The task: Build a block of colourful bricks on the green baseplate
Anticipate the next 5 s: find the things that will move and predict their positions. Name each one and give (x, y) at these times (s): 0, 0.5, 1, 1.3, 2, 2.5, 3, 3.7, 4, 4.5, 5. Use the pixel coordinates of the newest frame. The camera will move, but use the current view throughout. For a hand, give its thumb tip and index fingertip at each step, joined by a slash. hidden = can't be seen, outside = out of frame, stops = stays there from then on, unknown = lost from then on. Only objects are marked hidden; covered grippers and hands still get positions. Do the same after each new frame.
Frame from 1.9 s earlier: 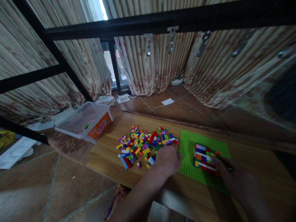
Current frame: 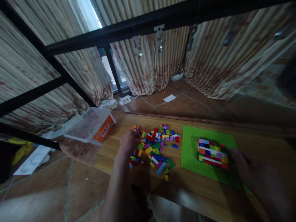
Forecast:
small red brick: hidden hidden hidden (152, 133) (182, 151) (173, 139) (189, 143) (219, 163) (227, 164) stops
left hand: (138, 140)/(142, 139) (148, 137)/(149, 137) (148, 138)/(149, 138) (149, 136)/(151, 136) (185, 154)/(187, 147) (176, 144)/(178, 142) (192, 147)/(194, 145) (216, 164)/(222, 162) (221, 168)/(225, 159) (226, 173)/(230, 157) (228, 177)/(231, 157)

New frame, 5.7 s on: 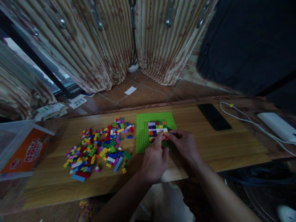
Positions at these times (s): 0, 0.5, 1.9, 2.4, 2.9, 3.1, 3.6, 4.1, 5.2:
small dark red brick: hidden hidden hidden hidden hidden hidden hidden (169, 141) (164, 137)
left hand: (167, 149)/(165, 132) (165, 148)/(163, 131) (89, 128)/(90, 121) (108, 135)/(113, 124) (83, 140)/(92, 126) (83, 139)/(92, 125) (80, 135)/(87, 126) (144, 141)/(148, 137) (165, 153)/(165, 138)
right hand: (167, 133)/(167, 134) (172, 129)/(171, 133) (109, 171)/(106, 172) (110, 155)/(107, 155) (86, 153)/(82, 151) (88, 152)/(87, 153) (113, 142)/(117, 137) (172, 143)/(172, 142) (166, 137)/(167, 137)

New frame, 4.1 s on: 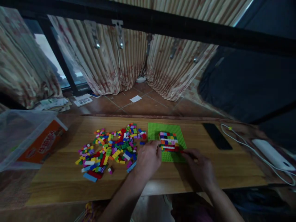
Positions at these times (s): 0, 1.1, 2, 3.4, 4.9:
small dark red brick: (181, 151) (177, 147) (174, 148) hidden hidden
flat blue brick: (142, 143) (142, 143) (142, 143) (155, 146) (175, 147)
left hand: (159, 148)/(162, 145) (176, 163)/(175, 148) (170, 152)/(169, 143) (149, 137)/(151, 136) (176, 157)/(175, 145)
right hand: (183, 154)/(182, 153) (179, 148)/(178, 148) (194, 137)/(192, 141) (157, 147)/(153, 144) (180, 142)/(178, 146)

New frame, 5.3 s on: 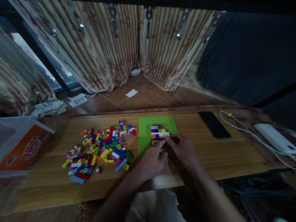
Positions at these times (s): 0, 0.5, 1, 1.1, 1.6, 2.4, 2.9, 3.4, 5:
small blue brick: (123, 155) (123, 155) hidden hidden hidden (123, 153) (140, 136) (151, 140) (162, 141)
left hand: (167, 154)/(169, 139) (167, 154)/(169, 141) (126, 128)/(128, 125) (115, 125)/(118, 122) (106, 126)/(109, 123) (112, 127)/(115, 123) (140, 142)/(143, 134) (152, 144)/(154, 137) (162, 144)/(162, 133)
right hand: (167, 137)/(168, 140) (168, 136)/(169, 139) (160, 138)/(159, 139) (151, 145)/(150, 145) (124, 161)/(122, 156) (126, 154)/(122, 151) (142, 137)/(144, 133) (166, 128)/(167, 128) (164, 139)/(167, 133)

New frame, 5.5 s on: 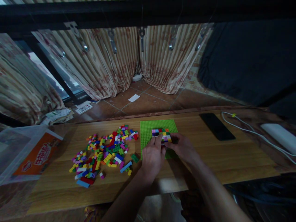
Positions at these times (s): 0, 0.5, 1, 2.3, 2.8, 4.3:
left hand: (163, 147)/(162, 135) (148, 145)/(149, 135) (154, 151)/(154, 137) (106, 134)/(104, 126) (112, 133)/(110, 127) (115, 133)/(115, 128)
right hand: (165, 143)/(166, 137) (171, 133)/(170, 135) (172, 133)/(170, 135) (137, 163)/(134, 158) (135, 165)/(127, 155) (128, 165)/(124, 167)

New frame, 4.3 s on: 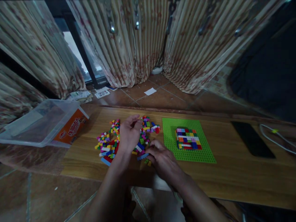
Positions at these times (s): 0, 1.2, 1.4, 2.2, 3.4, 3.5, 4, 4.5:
long light blue brick: (143, 157) (184, 141) (188, 142) (189, 145) (186, 145) stops
left hand: (142, 121)/(141, 116) (178, 142)/(182, 143) (182, 143)/(186, 144) (183, 146)/(186, 148) (183, 146)/(184, 152) (183, 146)/(184, 152) (182, 141)/(183, 139) (142, 115)/(143, 118)
right hand: (148, 155)/(144, 157) (203, 133)/(198, 133) (206, 133)/(202, 133) (202, 135)/(198, 135) (190, 143)/(194, 134) (190, 143)/(194, 133) (206, 133)/(204, 133) (193, 134)/(190, 134)

